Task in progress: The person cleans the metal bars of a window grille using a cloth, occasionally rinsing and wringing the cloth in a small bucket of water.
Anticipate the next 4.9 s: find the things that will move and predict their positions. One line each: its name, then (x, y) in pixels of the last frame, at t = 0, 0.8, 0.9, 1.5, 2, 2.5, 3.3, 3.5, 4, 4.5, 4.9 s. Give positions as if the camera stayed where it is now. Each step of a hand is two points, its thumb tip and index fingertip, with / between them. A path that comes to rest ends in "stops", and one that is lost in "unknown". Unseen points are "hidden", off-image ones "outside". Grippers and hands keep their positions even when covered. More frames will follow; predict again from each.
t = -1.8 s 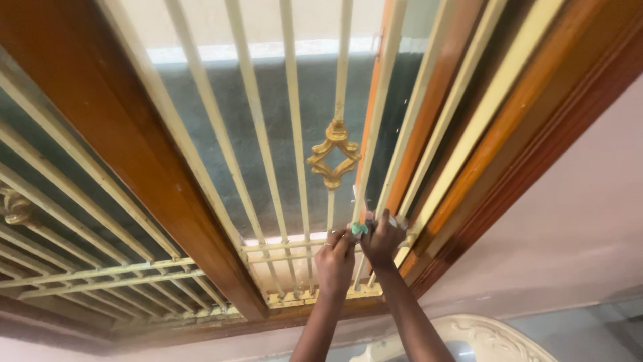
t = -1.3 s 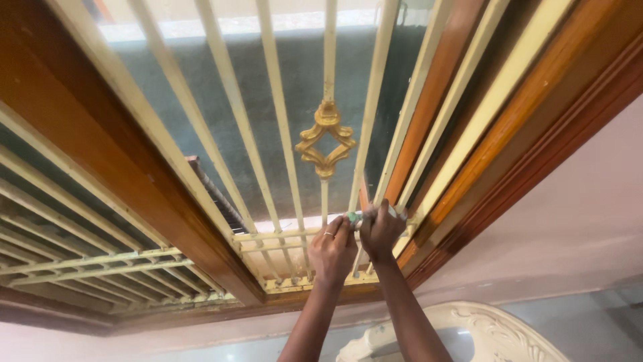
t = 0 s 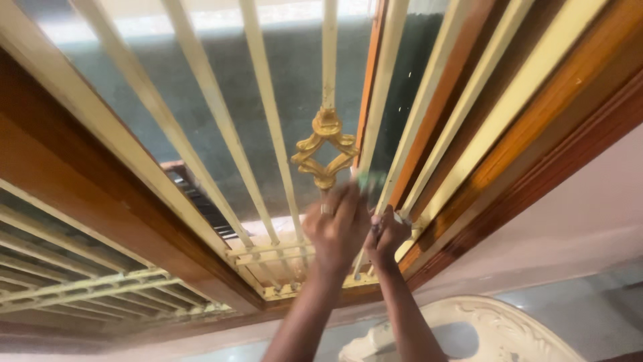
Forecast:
small green scrub pad: (368, 182) (357, 210) (359, 213) (370, 168) (236, 127) (279, 185) (275, 142) (269, 111) (269, 6) (278, 81) (309, 99)
left hand: (357, 190)/(355, 187) (350, 212)/(348, 213) (351, 209)/(350, 212) (355, 180)/(353, 174) (236, 152)/(231, 133) (266, 200)/(267, 189) (266, 148)/(267, 135) (257, 125)/(259, 118) (255, 50)/(266, 37) (268, 96)/(267, 101) (293, 125)/(292, 116)
right hand: (378, 212)/(371, 216) (381, 241)/(385, 225) (396, 250)/(395, 235) (421, 252)/(412, 249) (398, 241)/(392, 238) (352, 224)/(350, 219) (355, 214)/(367, 212) (351, 219)/(364, 215) (343, 213)/(355, 207) (358, 203)/(374, 198) (395, 195)/(410, 184)

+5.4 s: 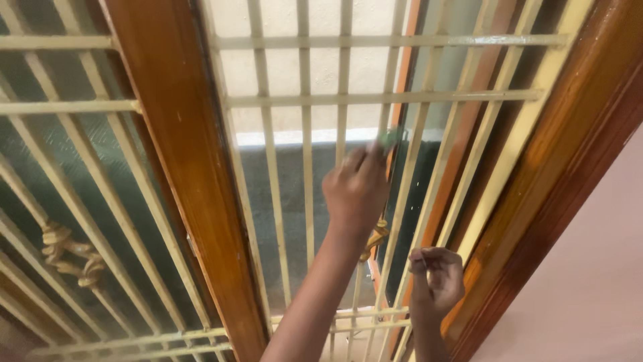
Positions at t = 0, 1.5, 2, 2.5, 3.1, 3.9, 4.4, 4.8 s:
small green scrub pad: (390, 139) (376, 196) (383, 186) (372, 200) (388, 148) (393, 226) (357, 239) (362, 247)
left hand: (375, 157)/(376, 151) (344, 193)/(331, 168) (346, 197)/(350, 207) (345, 198)/(351, 210) (346, 200)/(355, 209) (339, 209)/(354, 213) (323, 227)/(356, 212) (341, 237)/(362, 216)
right hand: (416, 255)/(427, 251) (359, 202)/(369, 189) (389, 192)/(390, 186) (378, 201)/(380, 202) (391, 157)/(394, 155) (395, 234)/(402, 231) (358, 250)/(359, 251) (366, 254)/(362, 256)

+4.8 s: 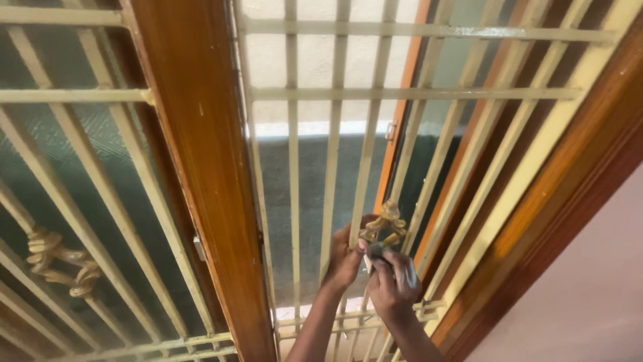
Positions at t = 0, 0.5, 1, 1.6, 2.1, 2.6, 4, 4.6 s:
small green scrub pad: (377, 252) (405, 243) (401, 251) (389, 258) (380, 258) (382, 259) (449, 226) (432, 271)
left hand: (361, 244)/(375, 220) (381, 238)/(386, 239) (380, 240)/(383, 242) (381, 239)/(384, 241) (366, 236)/(379, 238) (368, 238)/(372, 250) stops
right hand: (381, 259)/(378, 261) (404, 252)/(408, 251) (402, 257)/(408, 253) (393, 262)/(391, 260) (389, 267)/(385, 265) (389, 265)/(387, 268) (452, 232)/(455, 230) (429, 265)/(433, 273)

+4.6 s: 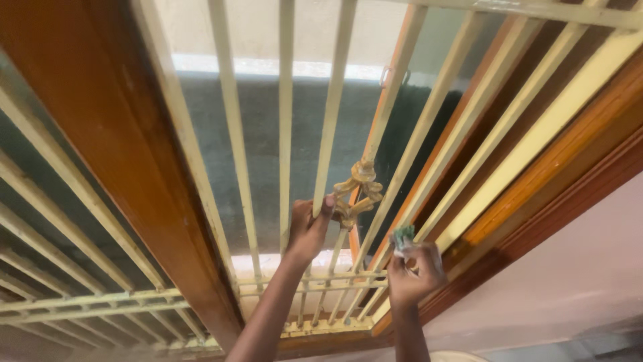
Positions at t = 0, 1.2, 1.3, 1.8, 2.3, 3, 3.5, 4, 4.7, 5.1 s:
small green scrub pad: (403, 239) (397, 250) (403, 238) (384, 272) (437, 186) (394, 266) outside outside hidden hidden
left hand: (332, 197)/(340, 212) (324, 200)/(330, 218) (325, 197)/(321, 221) (331, 199)/(339, 216) (327, 195)/(341, 207) (333, 196)/(341, 218) (331, 274)/(309, 250) outside outside outside
right hand: (401, 233)/(404, 241) (392, 241)/(399, 242) (399, 227)/(404, 232) (383, 273)/(389, 276) (429, 177)/(440, 187) (388, 259)/(398, 261) outside outside outside outside

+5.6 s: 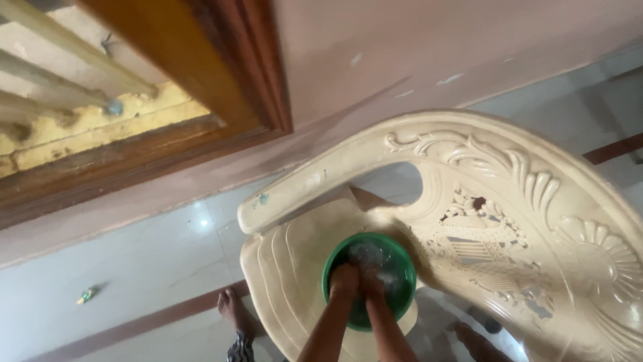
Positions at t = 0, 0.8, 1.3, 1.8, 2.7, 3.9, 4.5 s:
white cloth: (370, 263) (371, 304) (360, 301) (395, 323) (381, 303) (390, 303) (415, 331)
left hand: (356, 277)/(354, 276) (370, 316)/(367, 312) (356, 302)/(363, 295) (365, 281)/(366, 276) (406, 303)/(383, 280) (383, 282)/(386, 283) (396, 288)/(393, 291)
right hand: (355, 256)/(360, 255) (377, 292)/(383, 285) (365, 286)/(365, 282) (408, 327)/(424, 349) (411, 297)/(394, 281) (390, 312)/(393, 295) (423, 337)/(424, 311)

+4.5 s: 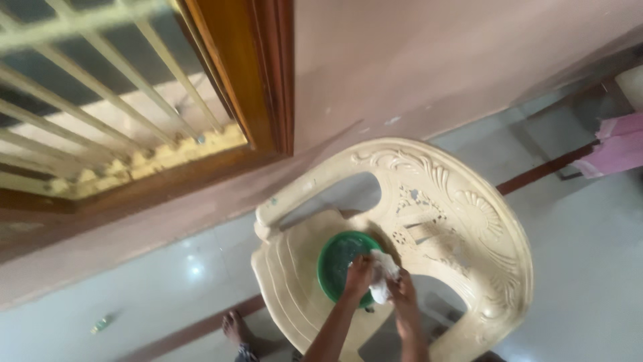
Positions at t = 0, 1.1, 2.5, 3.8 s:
white cloth: (383, 275) outside hidden hidden
left hand: (369, 251)/(369, 259) outside unknown
right hand: (387, 275)/(389, 263) outside/(135, 325) unknown

